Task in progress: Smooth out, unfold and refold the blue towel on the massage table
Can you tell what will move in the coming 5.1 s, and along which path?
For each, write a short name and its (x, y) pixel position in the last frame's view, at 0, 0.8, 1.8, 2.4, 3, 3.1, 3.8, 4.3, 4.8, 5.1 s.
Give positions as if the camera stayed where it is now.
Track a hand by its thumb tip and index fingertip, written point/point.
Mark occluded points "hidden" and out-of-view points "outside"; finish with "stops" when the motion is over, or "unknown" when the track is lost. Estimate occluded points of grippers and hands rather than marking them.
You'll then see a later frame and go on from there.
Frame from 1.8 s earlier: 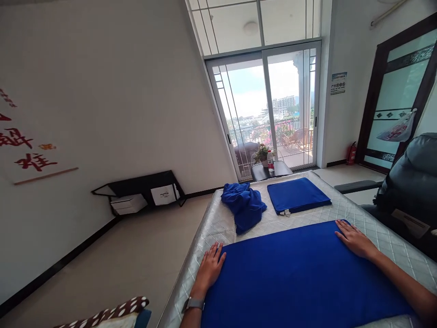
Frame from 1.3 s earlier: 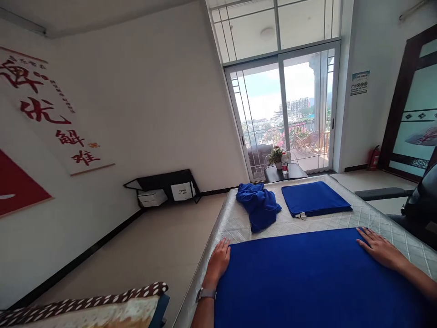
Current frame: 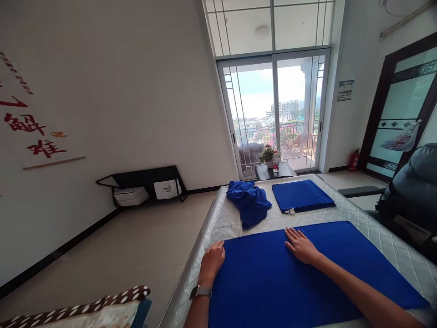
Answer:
left hand: (223, 248)/(226, 243) (225, 248)/(227, 243) (232, 316)/(225, 288) (234, 319)/(226, 289) (231, 319)/(226, 290) (230, 320)/(225, 292) (289, 242)/(288, 233) (288, 240)/(287, 228) (288, 242)/(286, 230) (264, 243)/(262, 233)
right hand: (286, 243)/(284, 231) (343, 233)/(342, 223) (292, 278)/(289, 252) (278, 297)/(276, 268) (380, 273)/(371, 253) (381, 273)/(372, 253) (303, 242)/(297, 230) (291, 241)/(286, 229) (291, 241)/(288, 229) (318, 235)/(314, 226)

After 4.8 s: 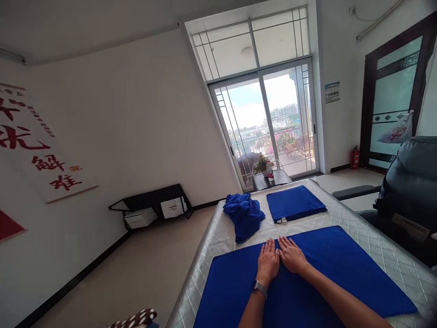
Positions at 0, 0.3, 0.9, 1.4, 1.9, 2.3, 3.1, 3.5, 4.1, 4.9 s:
left hand: (276, 253)/(275, 240) (253, 256)/(252, 246) (220, 261)/(219, 252) (220, 261)/(218, 253) (271, 263)/(269, 249) (285, 271)/(280, 254) (272, 274)/(266, 260) (223, 302)/(224, 287) (218, 302)/(217, 288) (299, 310)/(289, 280)
right hand: (279, 251)/(277, 240) (305, 244)/(303, 233) (335, 236)/(334, 226) (336, 235)/(335, 225) (289, 261)/(285, 246) (283, 276)/(274, 257) (290, 269)/(288, 252) (340, 262)/(338, 246) (347, 260)/(346, 244) (294, 306)/(282, 282)

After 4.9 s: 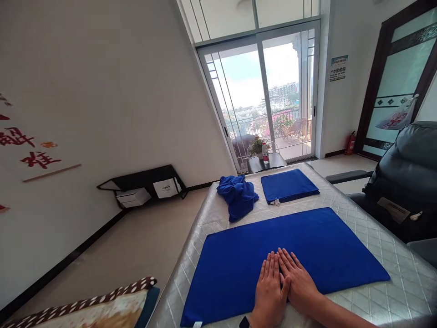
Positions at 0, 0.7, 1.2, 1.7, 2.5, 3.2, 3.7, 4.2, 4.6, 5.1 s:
left hand: (287, 280)/(279, 256) (238, 290)/(226, 269) unknown
right hand: (283, 276)/(273, 257) (320, 268)/(317, 246) unknown

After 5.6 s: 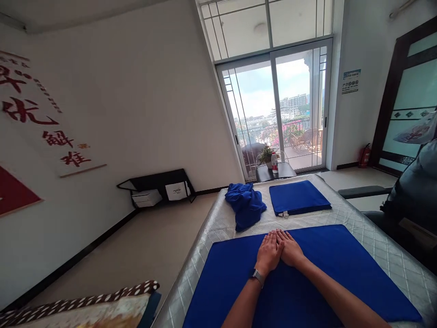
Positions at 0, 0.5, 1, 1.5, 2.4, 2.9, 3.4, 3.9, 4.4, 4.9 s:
left hand: (282, 244)/(277, 233) (233, 248)/(230, 238) (227, 248)/(220, 238) (225, 244)/(222, 236) (281, 244)/(278, 233) (245, 247)/(240, 237) (226, 252)/(221, 241) (238, 247)/(231, 237) (284, 256)/(279, 241) (285, 257)/(279, 242)
right hand: (277, 247)/(273, 234) (322, 238)/(319, 227) (333, 235)/(332, 223) (334, 232)/(331, 224) (278, 247)/(275, 234) (311, 239)/(309, 227) (335, 235)/(335, 225) (324, 236)/(322, 225) (283, 260)/(276, 244) (281, 260)/(276, 243)

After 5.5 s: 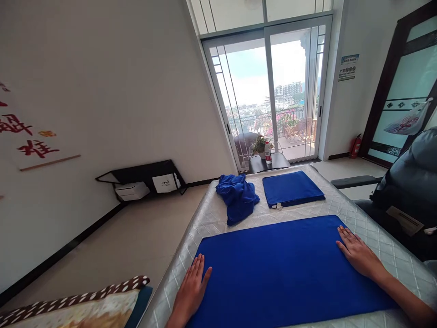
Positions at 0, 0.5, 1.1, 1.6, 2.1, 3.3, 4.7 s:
left hand: (212, 269)/(206, 253) (211, 270)/(204, 253) (281, 290)/(275, 261) (283, 291)/(278, 264) (209, 308)/(203, 282) (276, 240)/(274, 229) (218, 241)/(213, 232)
right hand: (336, 244)/(336, 229) (338, 243)/(337, 228) (277, 283)/(272, 260) (276, 286)/(271, 262) (351, 281)/(347, 254) (274, 242)/(269, 229) (327, 227)/(329, 215)

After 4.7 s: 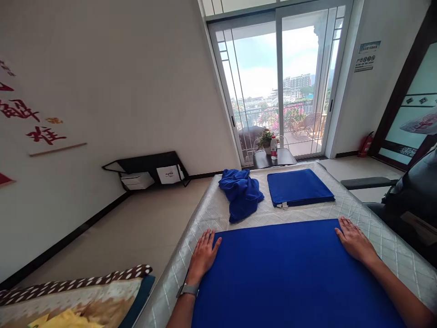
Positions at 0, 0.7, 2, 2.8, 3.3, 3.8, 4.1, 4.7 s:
left hand: (220, 241)/(214, 230) (216, 244)/(211, 233) (212, 247)/(215, 238) (271, 243)/(267, 228) (218, 243)/(221, 233) (228, 237)/(225, 225) (279, 241)/(277, 227) (271, 244)/(265, 230)
right hand: (337, 233)/(339, 220) (328, 229)/(329, 218) (332, 231)/(337, 220) stops

